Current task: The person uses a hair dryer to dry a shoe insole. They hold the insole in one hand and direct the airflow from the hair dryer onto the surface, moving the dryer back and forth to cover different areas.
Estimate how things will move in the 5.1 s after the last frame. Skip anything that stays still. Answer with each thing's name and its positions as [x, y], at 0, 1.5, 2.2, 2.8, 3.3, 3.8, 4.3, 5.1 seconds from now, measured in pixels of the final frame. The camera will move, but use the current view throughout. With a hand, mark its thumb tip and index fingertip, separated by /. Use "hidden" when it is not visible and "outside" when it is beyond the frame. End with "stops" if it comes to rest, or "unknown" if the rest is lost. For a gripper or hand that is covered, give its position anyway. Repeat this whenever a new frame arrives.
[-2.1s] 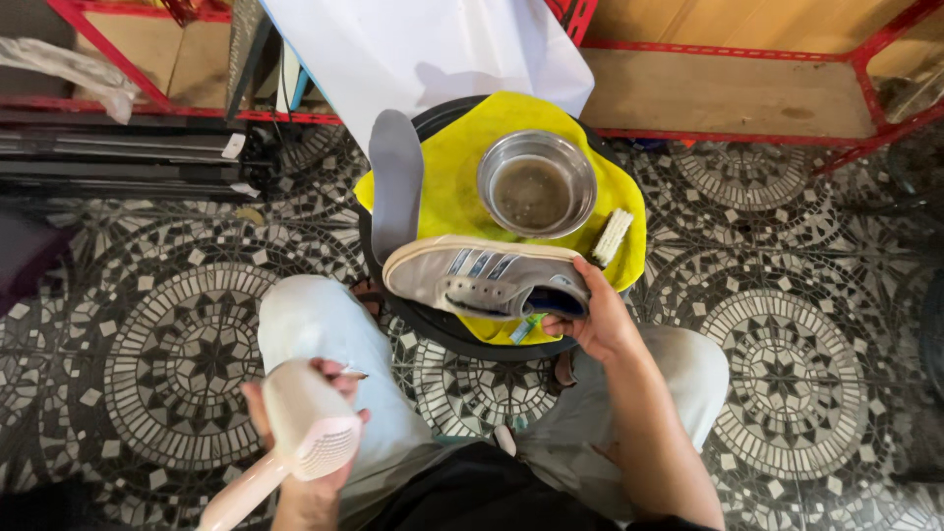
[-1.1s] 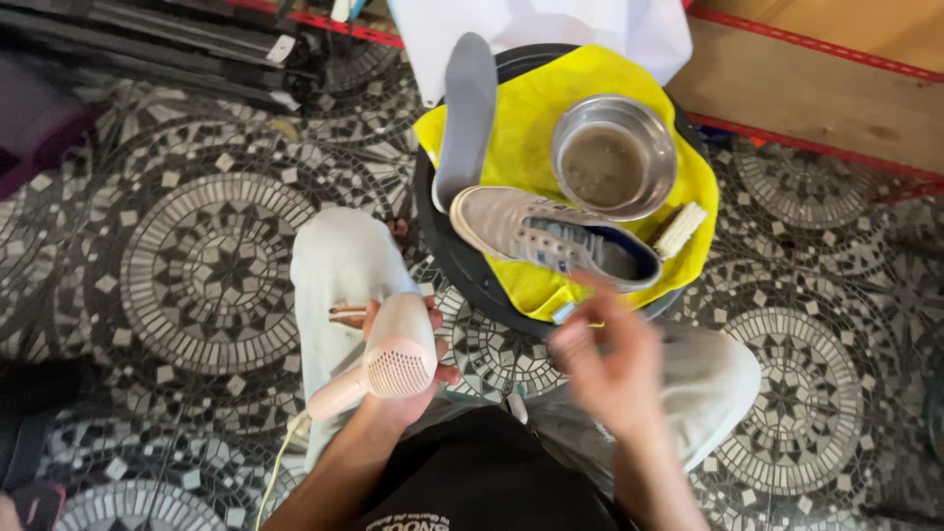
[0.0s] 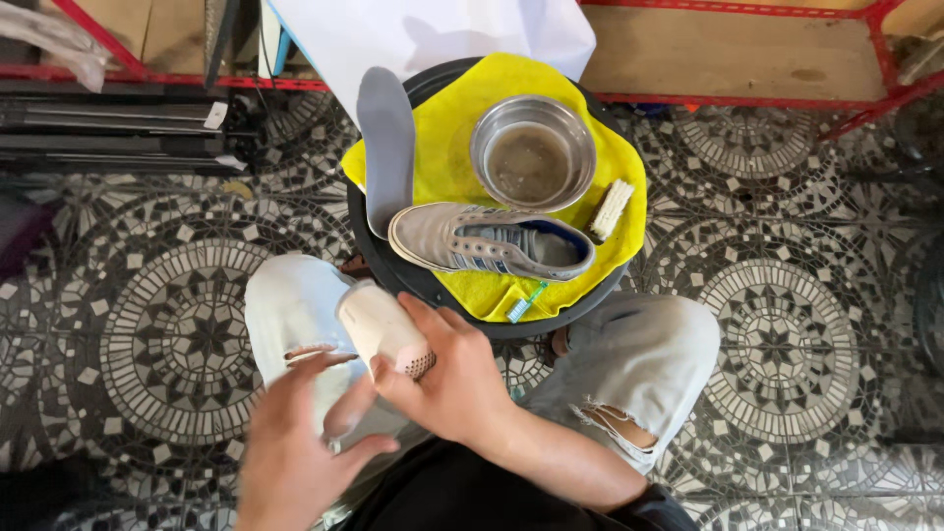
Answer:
white and pink hair dryer: [383, 330] [347, 360] [312, 373] [295, 380] [295, 377] [298, 373] [329, 315] [343, 313]
gray striped sneaker: [491, 242] [425, 162] [410, 152] [425, 160] stops
gray shoe insole: [386, 150] [386, 150] [386, 150] [373, 156] [302, 66] [459, 77] [594, 98] [670, 118]
left hand: [398, 448]/[338, 357] [387, 388]/[375, 419] [357, 398]/[365, 421] [343, 403]/[347, 414] [341, 400]/[347, 411] [341, 400]/[344, 410] [352, 343]/[374, 367] [370, 363]/[365, 358]
right hand: [377, 365]/[405, 295] [426, 209]/[446, 212] [388, 211]/[413, 212] [375, 209]/[379, 205] [397, 164]/[411, 157] [542, 184]/[546, 175] [593, 210]/[634, 182] [669, 176]/[628, 183]

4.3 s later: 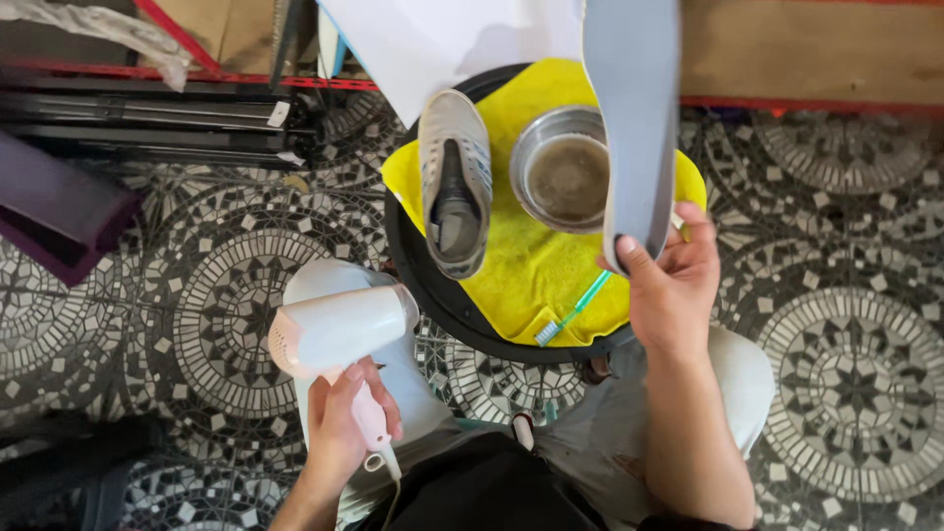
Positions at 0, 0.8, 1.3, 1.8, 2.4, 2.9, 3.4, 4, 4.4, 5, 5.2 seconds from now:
gray shoe insole: [636, 118] [722, 147] [458, 192] [444, 184] stops
green toothbrush: [577, 307] [577, 307] [577, 307] [577, 307] [562, 327] [725, 218] [692, 205] [684, 202] [672, 202] [651, 219] [651, 219]
white-bristled shoe brush: [677, 223] [677, 223] [677, 223] [677, 223] [677, 223] [677, 223] [677, 223] [630, 221] [622, 233] [659, 223] [649, 224]
left hand: [359, 367]/[381, 391] [379, 385]/[375, 379] [371, 387]/[367, 374] [351, 399]/[346, 381] [359, 400]/[358, 380] [356, 399]/[356, 367] [352, 404]/[350, 380] [359, 404]/[360, 379] [366, 408]/[361, 389] [373, 401]/[370, 385] [377, 395]/[373, 386]
right hand: [626, 243]/[676, 215] [715, 215]/[668, 215] [478, 248]/[495, 198] [531, 239]/[534, 250] [595, 295]/[583, 298] [703, 242]/[702, 243] [676, 224]/[675, 246] [669, 230]/[676, 211] [582, 251]/[644, 210] [644, 242]/[657, 257] [628, 240]/[649, 242]

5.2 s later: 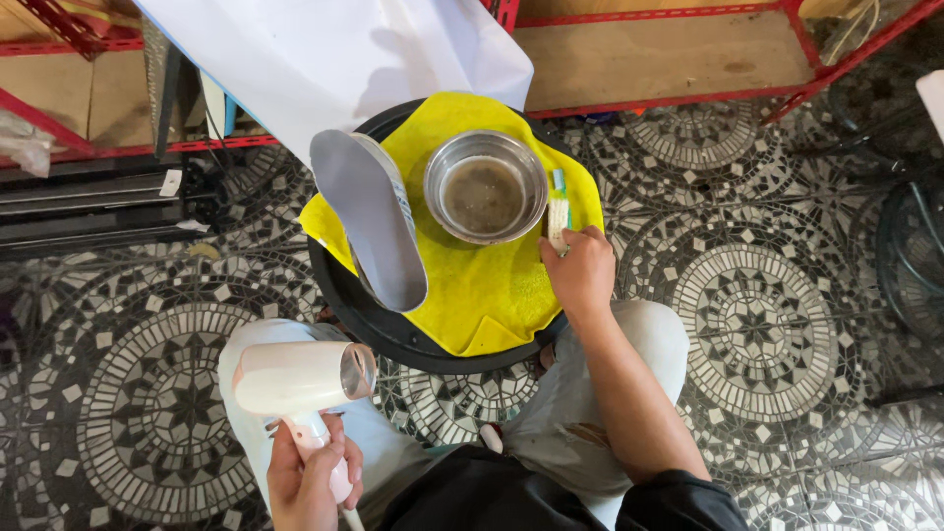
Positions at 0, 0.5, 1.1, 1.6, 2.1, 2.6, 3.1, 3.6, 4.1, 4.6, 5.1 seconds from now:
white and pink hair dryer: [302, 383] [284, 390] [268, 393] [271, 396] [289, 391] [282, 397] [308, 351] [306, 349] [303, 362] [299, 398] [297, 378]
gray shoe insole: [369, 220] [369, 220] [369, 220] [369, 220] [369, 220] [369, 220] [369, 220] [369, 220] [366, 226] [468, 188] [504, 213]
yellow cloth: [457, 254] [457, 254] [457, 254] [457, 254] [457, 258] [456, 262] [459, 262] [456, 302] stops
left hand: [340, 439]/[335, 430] [326, 455]/[307, 433] [306, 458]/[292, 443] [311, 462]/[299, 440] [323, 457]/[313, 431] [324, 457]/[304, 451] [338, 417]/[325, 406] [338, 416]/[325, 408] [342, 423]/[335, 416] [342, 456]/[333, 446] [335, 446]/[332, 426]
right hand: [543, 241]/[561, 239] [473, 242]/[461, 250] [465, 266]/[497, 293] [471, 335]/[490, 303] [480, 347]/[493, 339] [505, 388]/[484, 365] [485, 382]/[484, 355] [470, 388]/[472, 357] [397, 270]/[427, 282] [487, 280]/[468, 275] [548, 239]/[483, 266]

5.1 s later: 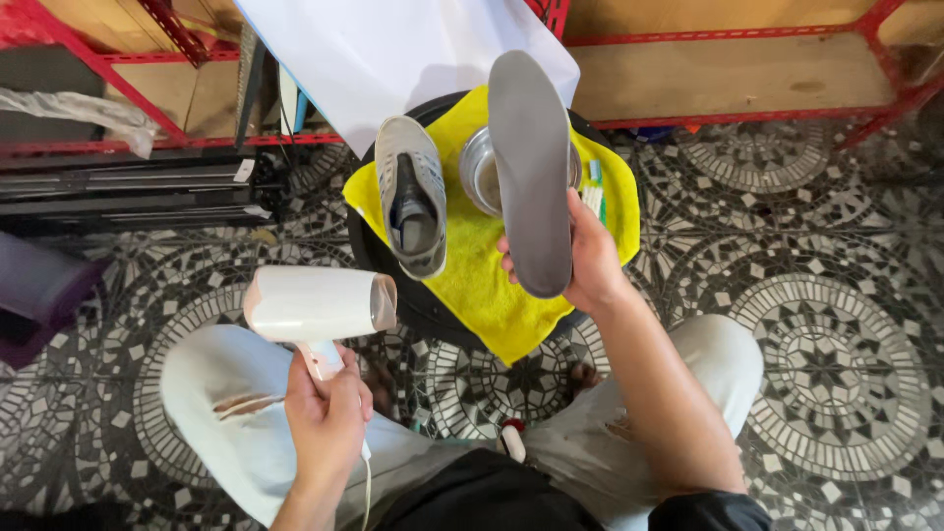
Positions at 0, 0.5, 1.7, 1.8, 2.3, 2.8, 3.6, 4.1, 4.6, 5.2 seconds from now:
white and pink hair dryer: [317, 308] [338, 290] [377, 245] [377, 241] [365, 205] [393, 213] [439, 280] [456, 288] [455, 284] [449, 277]
gray shoe insole: [533, 174] [533, 222] [522, 253] [524, 251] [548, 210] [534, 234] [513, 295] [519, 311] [519, 313] [513, 307]
left hand: [344, 380]/[343, 360] [369, 351]/[362, 329] [398, 315]/[360, 284] [396, 309]/[359, 279] [381, 276]/[374, 252] [387, 246]/[409, 280] [432, 314]/[390, 318] [453, 318]/[416, 311] [451, 311]/[416, 302] [438, 302]/[405, 291]
right hand: [572, 191]/[506, 219] [574, 235]/[511, 264] [558, 257]/[510, 293] [561, 254]/[508, 289] [581, 216]/[529, 233] [563, 216]/[508, 232] [539, 272]/[490, 290] [535, 284]/[492, 291] [536, 279]/[486, 296] [533, 278]/[484, 295]

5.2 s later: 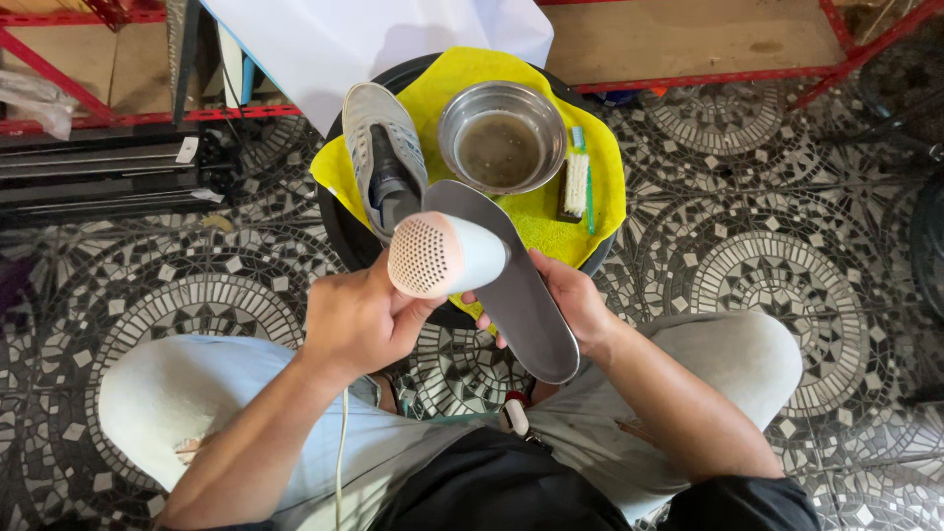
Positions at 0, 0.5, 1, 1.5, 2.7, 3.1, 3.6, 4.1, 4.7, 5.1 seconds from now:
white and pink hair dryer: [443, 257] [446, 256] [438, 232] [436, 231] [413, 180] [386, 191] [404, 189] [416, 208] [446, 236] [436, 226]
gray shoe insole: [509, 283] [515, 278] [516, 247] [513, 268] [514, 213] [512, 249] [515, 242] stops
left hand: [433, 284]/[394, 274] [443, 292]/[403, 271] [436, 276]/[392, 262] [434, 272]/[403, 259] [410, 221]/[382, 213] [387, 229]/[360, 212] [418, 225]/[377, 225] [429, 246]/[388, 235] [447, 276]/[415, 263] [429, 264]/[400, 248]
right hand: [528, 252]/[478, 273] [529, 247]/[482, 267] [537, 219]/[500, 242] [525, 235]/[476, 251] [534, 179]/[480, 201] [535, 206]/[479, 244] [526, 202]/[480, 235] [530, 195]/[478, 230] [531, 201]/[488, 217] [523, 204]/[481, 224]

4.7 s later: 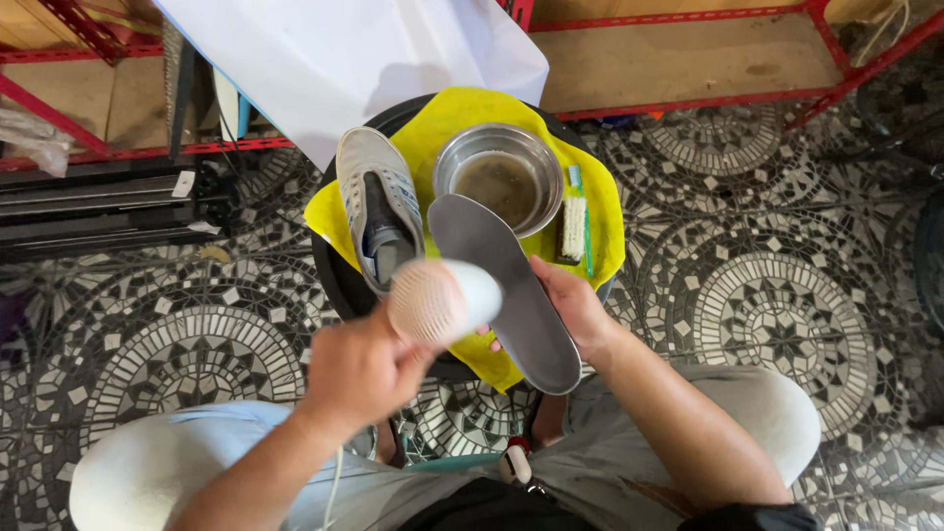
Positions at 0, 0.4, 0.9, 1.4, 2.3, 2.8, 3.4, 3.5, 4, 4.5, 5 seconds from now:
white and pink hair dryer: [440, 302] [430, 290] [429, 285] [406, 271] [479, 349] [451, 318] [453, 319] [452, 315] [451, 312] [432, 295] [389, 265]
gray shoe insole: [512, 295] [509, 296] [506, 302] [499, 304] [489, 285] [511, 317] [516, 325] [514, 325] [508, 329] [500, 320] [488, 316]
left hand: [441, 346]/[408, 329] [423, 330]/[393, 313] [432, 325]/[399, 276] [407, 313]/[377, 285] [467, 384]/[450, 363] [447, 358]/[432, 341] [445, 356]/[429, 332] [449, 355]/[438, 335] [446, 352]/[422, 330] [446, 338]/[408, 323] [406, 309]/[360, 295]
right hand: [528, 259]/[483, 275] [519, 259]/[477, 279] [515, 264]/[470, 285] [510, 269]/[460, 289] [507, 273]/[476, 278] [507, 273]/[469, 282] [508, 274]/[472, 288] [507, 273]/[473, 294] [505, 278]/[461, 309] [501, 277]/[465, 302] [499, 279]/[457, 310]

